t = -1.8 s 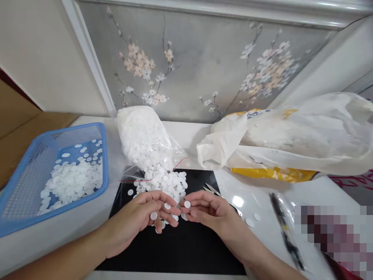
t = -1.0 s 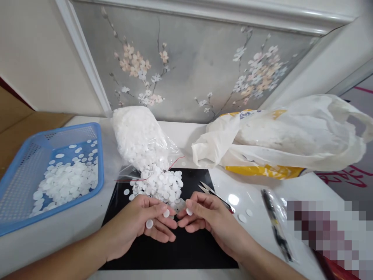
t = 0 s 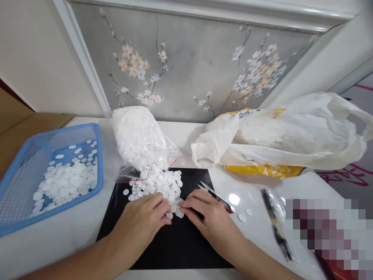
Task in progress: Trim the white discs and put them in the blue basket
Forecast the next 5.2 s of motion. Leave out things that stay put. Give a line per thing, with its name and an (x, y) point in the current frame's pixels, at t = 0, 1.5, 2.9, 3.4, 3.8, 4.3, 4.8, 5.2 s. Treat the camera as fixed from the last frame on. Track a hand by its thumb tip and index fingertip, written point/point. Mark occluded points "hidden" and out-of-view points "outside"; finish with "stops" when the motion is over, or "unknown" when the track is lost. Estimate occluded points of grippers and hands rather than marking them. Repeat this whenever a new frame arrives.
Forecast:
white disc: hidden hidden (182, 214) (182, 214) (178, 245) (178, 245) (178, 245) (175, 244)
left hand: (164, 216)/(165, 218) (156, 197)/(152, 205) (170, 210)/(171, 212) (167, 205)/(169, 215) (173, 207)/(168, 226) (171, 210)/(164, 225) (171, 214)/(163, 228) (171, 215)/(163, 228)
right hand: (184, 207)/(178, 212) (184, 213)/(182, 217) (188, 198)/(197, 213) (190, 212)/(186, 222) (184, 208)/(191, 219) (187, 221)/(185, 228) (187, 220)/(183, 230) (180, 246)/(178, 247)

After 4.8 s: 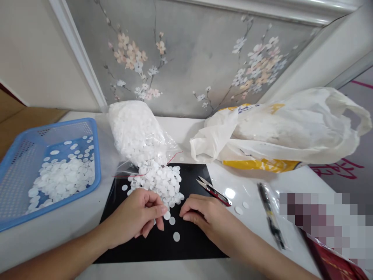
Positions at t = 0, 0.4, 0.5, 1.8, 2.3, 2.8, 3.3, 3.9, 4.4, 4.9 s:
red-handled thread snips: (214, 192) (214, 192) (214, 192) (214, 192) (214, 192) (212, 187) (211, 211) (212, 205) (206, 211) (208, 208)
white disc: hidden hidden hidden hidden hidden hidden (185, 208) (187, 207) (182, 215) (181, 210)
right hand: (186, 213)/(182, 223) (179, 238)/(177, 240) (184, 243)/(183, 245) (172, 213)/(167, 216) (189, 203)/(186, 208) (215, 191)/(211, 188) (184, 212)/(189, 213) (188, 203)/(195, 212) (178, 212)/(190, 218) (182, 207)/(191, 216)

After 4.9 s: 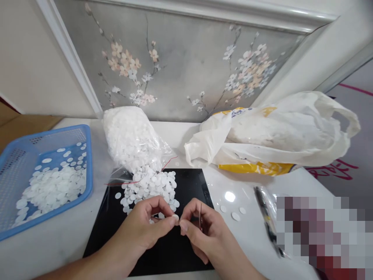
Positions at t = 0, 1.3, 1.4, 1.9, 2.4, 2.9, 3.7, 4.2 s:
red-handled thread snips: (201, 219) (181, 218) (181, 218) (182, 224) (181, 225) (180, 228) (178, 229) (177, 232)
white disc: (175, 219) (175, 213) (175, 214) (175, 222) (175, 226) (174, 229) (171, 228) (171, 232)
left hand: (181, 217)/(171, 221) (178, 210)/(182, 212) (178, 211)/(182, 214) (179, 219)/(183, 223) (177, 223)/(183, 229) (175, 225)/(182, 233) (176, 226)/(176, 235) (176, 232)/(177, 242)
right hand: (175, 217)/(186, 226) (192, 228)/(178, 201) (193, 227)/(177, 202) (195, 229)/(177, 206) (195, 233)/(176, 211) (194, 235)/(175, 214) (194, 237)/(174, 216) (191, 238)/(173, 219)

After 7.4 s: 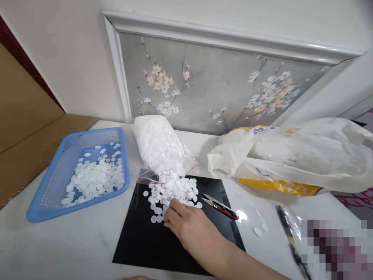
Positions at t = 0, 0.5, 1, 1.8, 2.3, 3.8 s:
red-handled thread snips: (220, 207) (220, 207) (220, 207) (221, 204) (229, 195) (224, 219)
white disc: hidden (191, 217) (208, 218) (212, 212) (209, 210) (216, 216)
right hand: (170, 221)/(169, 226) (196, 217)/(196, 219) (212, 212)/(212, 213) (228, 209)/(220, 202) (237, 197)/(223, 188) (234, 227)/(214, 204)

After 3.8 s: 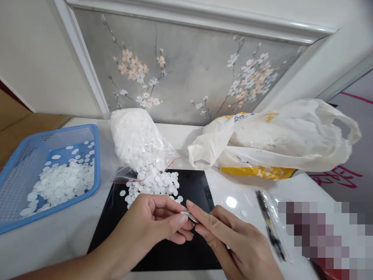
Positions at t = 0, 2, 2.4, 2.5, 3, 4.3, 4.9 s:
red-handled thread snips: (192, 219) (212, 196) (210, 200) stops
right hand: (203, 226)/(185, 203) (206, 205)/(203, 212) (193, 207)/(184, 209) (185, 217)/(172, 214) (191, 216)/(189, 222) (199, 213)/(188, 220) (186, 226)/(180, 232)

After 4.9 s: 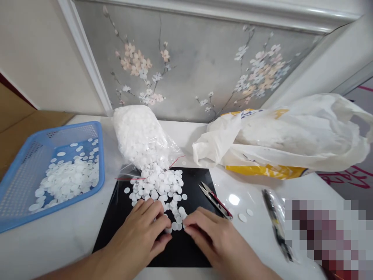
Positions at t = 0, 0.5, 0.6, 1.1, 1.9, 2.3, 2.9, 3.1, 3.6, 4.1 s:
red-handled thread snips: (216, 201) (216, 201) (216, 201) (216, 201) (216, 201) (216, 201) (226, 188) (231, 188) (204, 211) (199, 216)
white disc: hidden hidden hidden hidden hidden (196, 220) (192, 218) (191, 217) stops
left hand: (164, 230)/(165, 235) (171, 236)/(173, 247) (169, 237)/(176, 245) (157, 211)/(164, 216) (184, 215)/(184, 228) (201, 214)/(192, 220) (202, 219)/(195, 214) (200, 215)/(195, 213) (196, 209)/(196, 212) (199, 211)/(199, 213)
right hand: (191, 224)/(185, 230) (178, 239)/(175, 248) (178, 237)/(175, 248) (249, 210)/(260, 220) (189, 224)/(190, 229) (210, 202)/(204, 210) (232, 195)/(216, 184) (234, 195)/(224, 166) (213, 221)/(199, 194) (211, 225)/(195, 202)

